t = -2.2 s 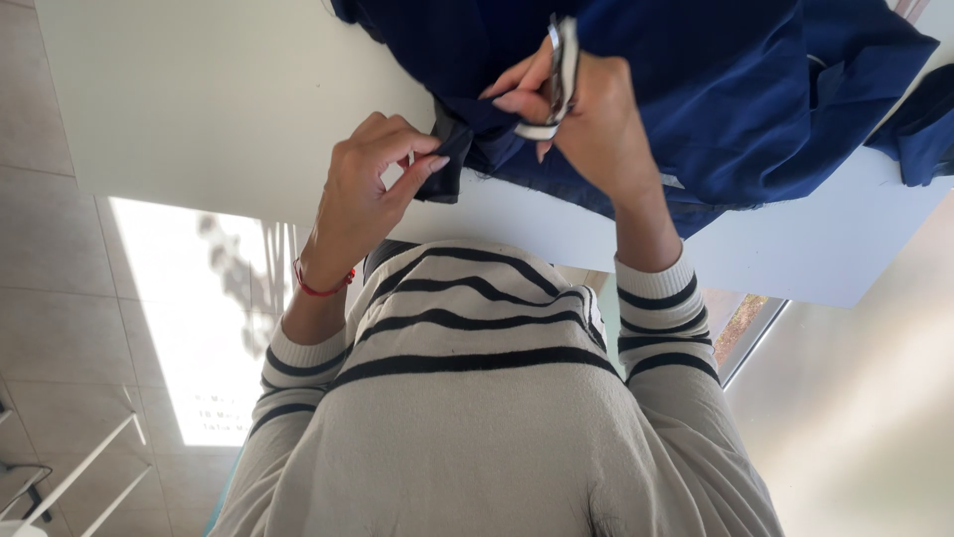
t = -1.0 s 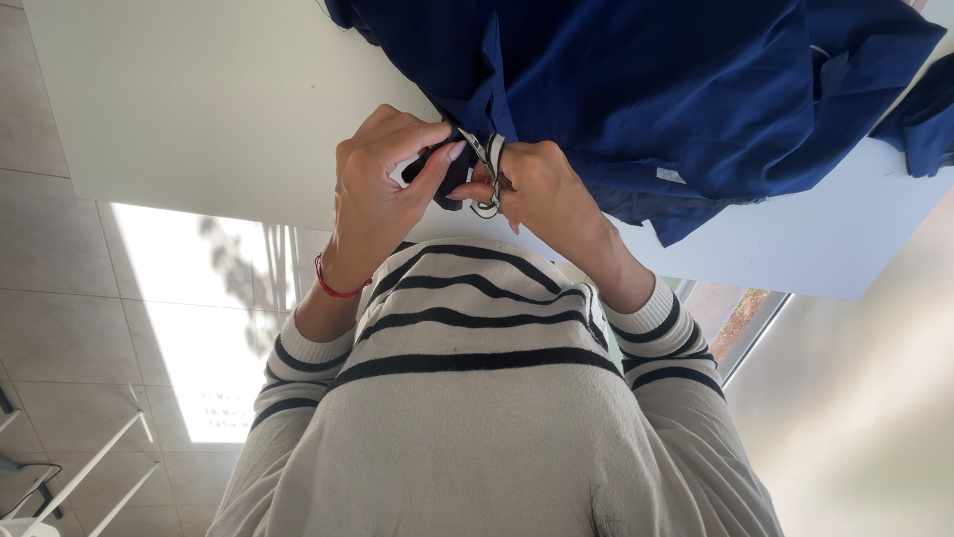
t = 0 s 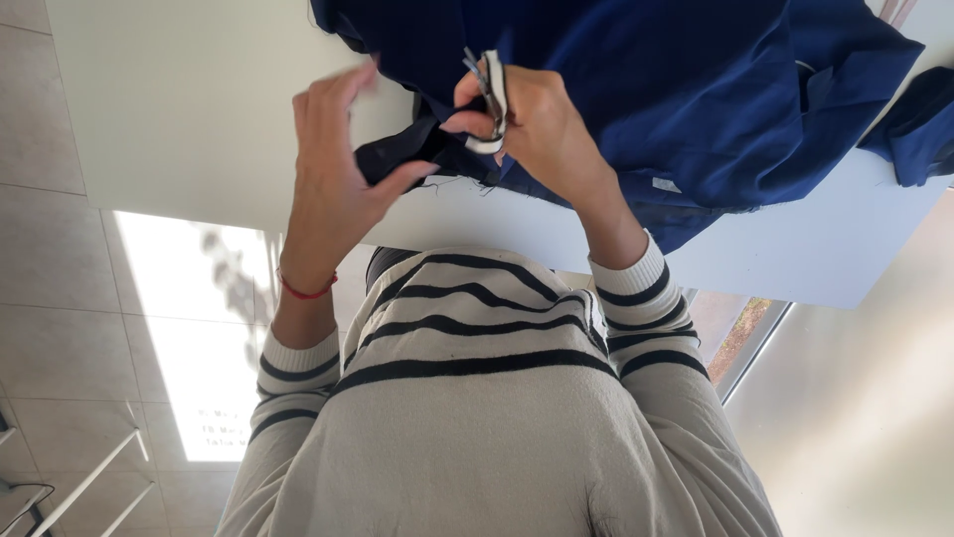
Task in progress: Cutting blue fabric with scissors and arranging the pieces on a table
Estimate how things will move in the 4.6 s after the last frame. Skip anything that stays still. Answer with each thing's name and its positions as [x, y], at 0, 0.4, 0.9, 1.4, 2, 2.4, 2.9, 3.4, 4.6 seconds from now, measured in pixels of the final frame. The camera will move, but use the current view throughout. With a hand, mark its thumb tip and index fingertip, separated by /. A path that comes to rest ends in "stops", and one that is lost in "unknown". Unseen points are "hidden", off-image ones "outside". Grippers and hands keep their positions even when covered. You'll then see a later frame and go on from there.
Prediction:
small scissors with striped ribbon: [489, 95] [509, 100] [511, 155] [479, 206] [458, 112] [489, 161] [514, 119] [537, 171] [609, 162]
large navy blue fabric piece: [619, 92] [608, 97] [591, 117] [616, 140] [589, 73] [574, 64] [568, 53] [585, 64] [645, 91]
left hand: [441, 160]/[372, 67] [350, 102]/[367, 98] [402, 127]/[424, 98] [390, 161]/[421, 106] [370, 130]/[375, 134] [395, 117]/[396, 76] [395, 94]/[391, 67] [416, 83]/[391, 79] [532, 120]/[528, 131]
right hand: [445, 125]/[463, 113] [466, 129]/[480, 104] [470, 124]/[486, 108] [458, 185]/[445, 161] [409, 86]/[424, 78] [425, 112]/[452, 87] [483, 82]/[499, 77] [518, 106]/[523, 131] [545, 140]/[564, 119]

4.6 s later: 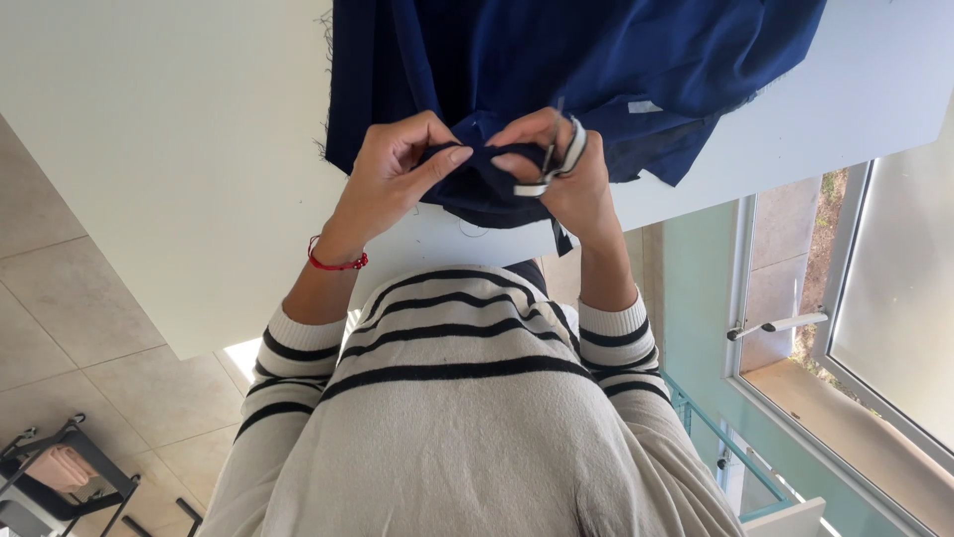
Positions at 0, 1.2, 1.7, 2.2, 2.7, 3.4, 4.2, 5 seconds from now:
small scissors with striped ribbon: [552, 154] [507, 263] [505, 252] [503, 253] [506, 251] [504, 253] [575, 187] [469, 264]
large navy blue fabric piece: [552, 78] [520, 104] [517, 108] stops
left hand: [465, 152]/[467, 163] [466, 196]/[472, 202] [461, 200]/[466, 211] [459, 203]/[466, 218] [461, 205]/[468, 220] [465, 212]/[473, 225] [429, 187]/[437, 187] [456, 199]/[469, 197]
right hand: [486, 162]/[493, 137] [467, 289]/[484, 238] [472, 277]/[488, 235] [464, 277]/[490, 252] [474, 265]/[505, 250] [474, 272]/[511, 260] [515, 177]/[563, 180] [422, 287]/[454, 268]

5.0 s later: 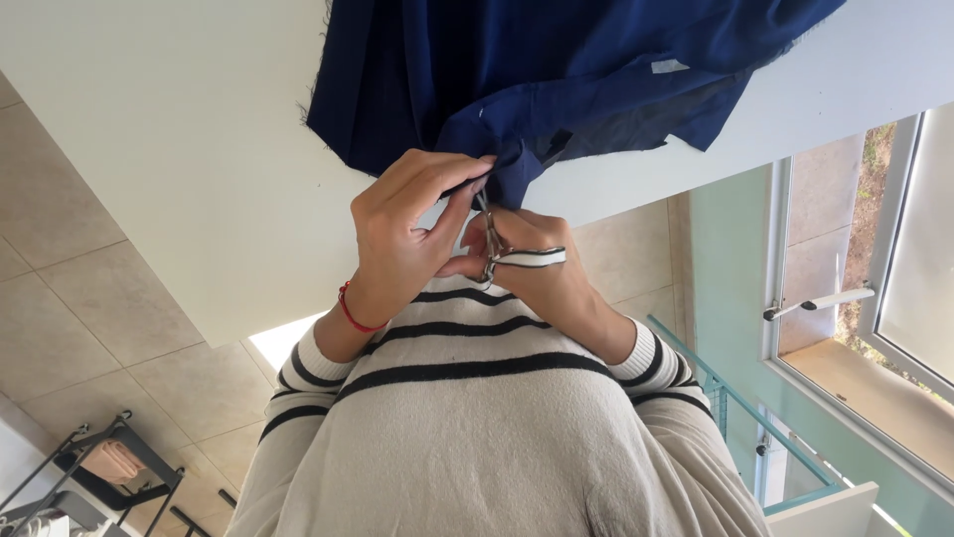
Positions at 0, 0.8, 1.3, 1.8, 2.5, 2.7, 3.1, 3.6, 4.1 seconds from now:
small scissors with striped ribbon: [490, 239] [520, 239] [562, 202] [627, 235] [510, 245] [511, 244] [512, 243] [538, 229] [552, 222]
left hand: [474, 169]/[488, 164] [466, 179]/[486, 176] [450, 164]/[456, 174] [455, 156]/[470, 156] [479, 184]/[499, 175] [481, 185]/[496, 175] [484, 193]/[496, 180] [462, 173]/[477, 161] [455, 170]/[473, 169]
right hand: [444, 264]/[475, 243] [468, 265]/[488, 254] [519, 165]/[541, 172] [507, 205]/[533, 191] [464, 287]/[478, 275] [468, 290]/[480, 281] [475, 271]/[487, 273] [488, 198]/[499, 175] [519, 168]/[525, 175]

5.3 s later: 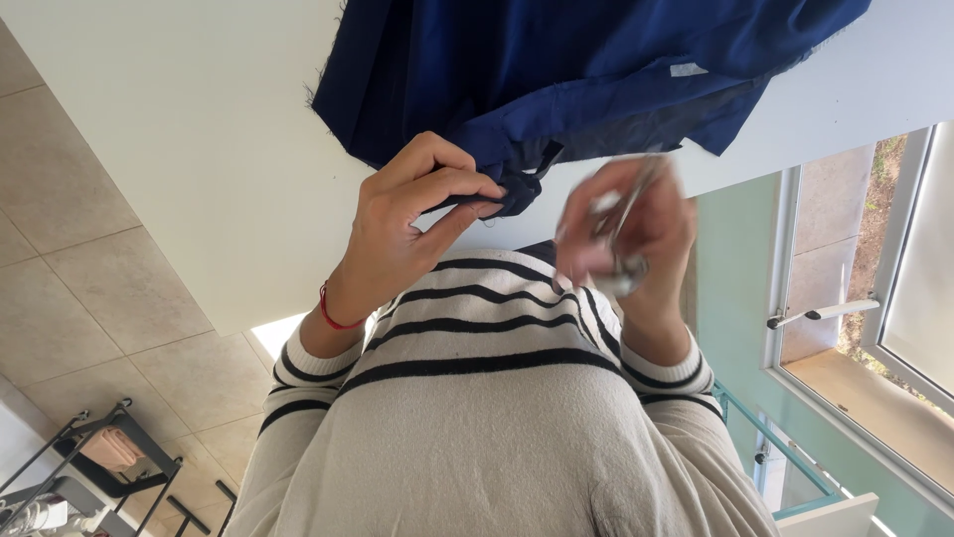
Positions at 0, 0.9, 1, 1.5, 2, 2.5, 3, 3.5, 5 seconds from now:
small scissors with striped ribbon: [622, 224] [525, 253] [525, 251] [531, 236] [521, 248] [519, 243] [520, 232] [520, 225] [539, 239]
left hand: [487, 195]/[501, 191] [485, 196]/[508, 184] [484, 198]/[508, 188] [482, 198]/[509, 186] [470, 192]/[502, 180] [476, 191]/[506, 184] [477, 184]/[500, 182] [477, 178]/[492, 178] [461, 208]/[460, 170]
right hand: [555, 244]/[568, 202] [486, 293]/[486, 235] [485, 285]/[491, 236] [480, 262]/[505, 234] [484, 275]/[490, 237] [474, 267]/[495, 238] [487, 248]/[497, 234] [494, 226]/[509, 223] [477, 221]/[497, 166]

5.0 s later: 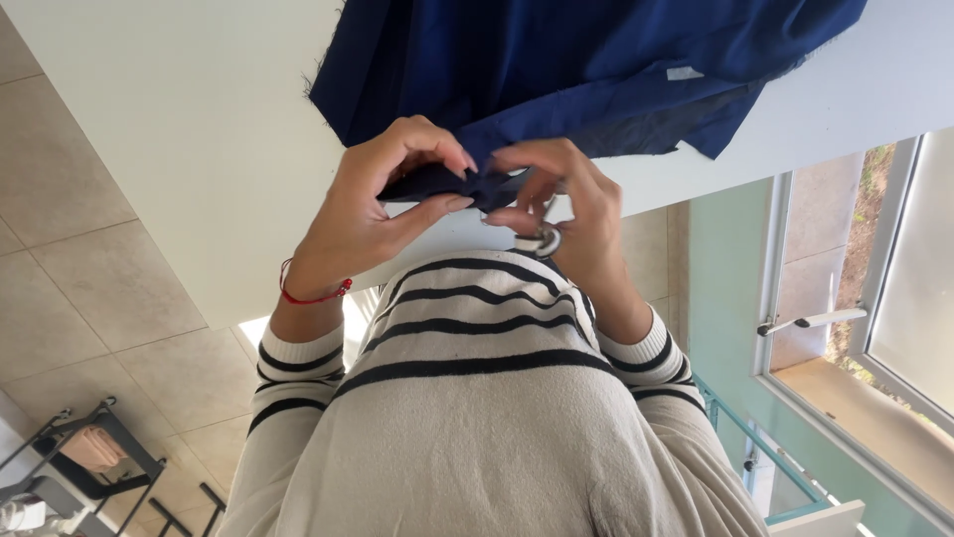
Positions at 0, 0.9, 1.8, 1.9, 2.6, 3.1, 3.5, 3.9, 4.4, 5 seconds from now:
small scissors with striped ribbon: [541, 227] [643, 130] outside [869, 131] [691, 179] [648, 145] [884, 43] stops
large navy blue fabric piece: [544, 78] [535, 82] [531, 22] [541, 56] [549, 98] [549, 98] [549, 98] [549, 98] [570, 72] [544, 63]
left hand: [463, 196]/[464, 157] [291, 130]/[234, 114] unknown
right hand: [478, 211]/[500, 155] [612, 109]/[627, 82] outside [924, 87]/[934, 76] [678, 147]/[714, 118] [644, 152]/[654, 112] [886, 58]/[902, 23] [757, 92]/[754, 89] [795, 61]/[812, 84] [815, 70]/[813, 95]

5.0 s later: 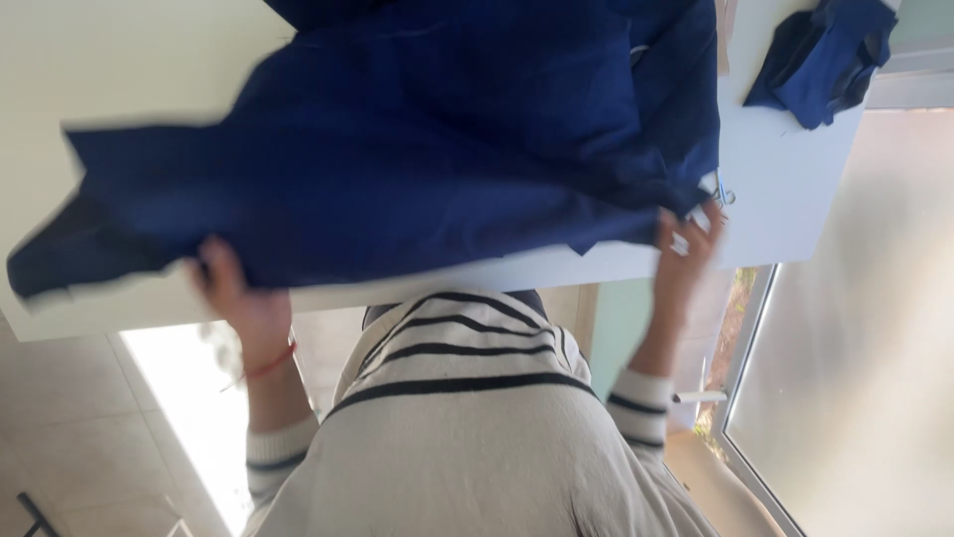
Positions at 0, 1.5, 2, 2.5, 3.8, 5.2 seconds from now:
large navy blue fabric piece: [440, 157] hidden [318, 103] [298, 146] [533, 107] [533, 107]
small bundle of navy blue fabric: [821, 63] [821, 63] [821, 63] [821, 63] [781, 92] [936, 154]

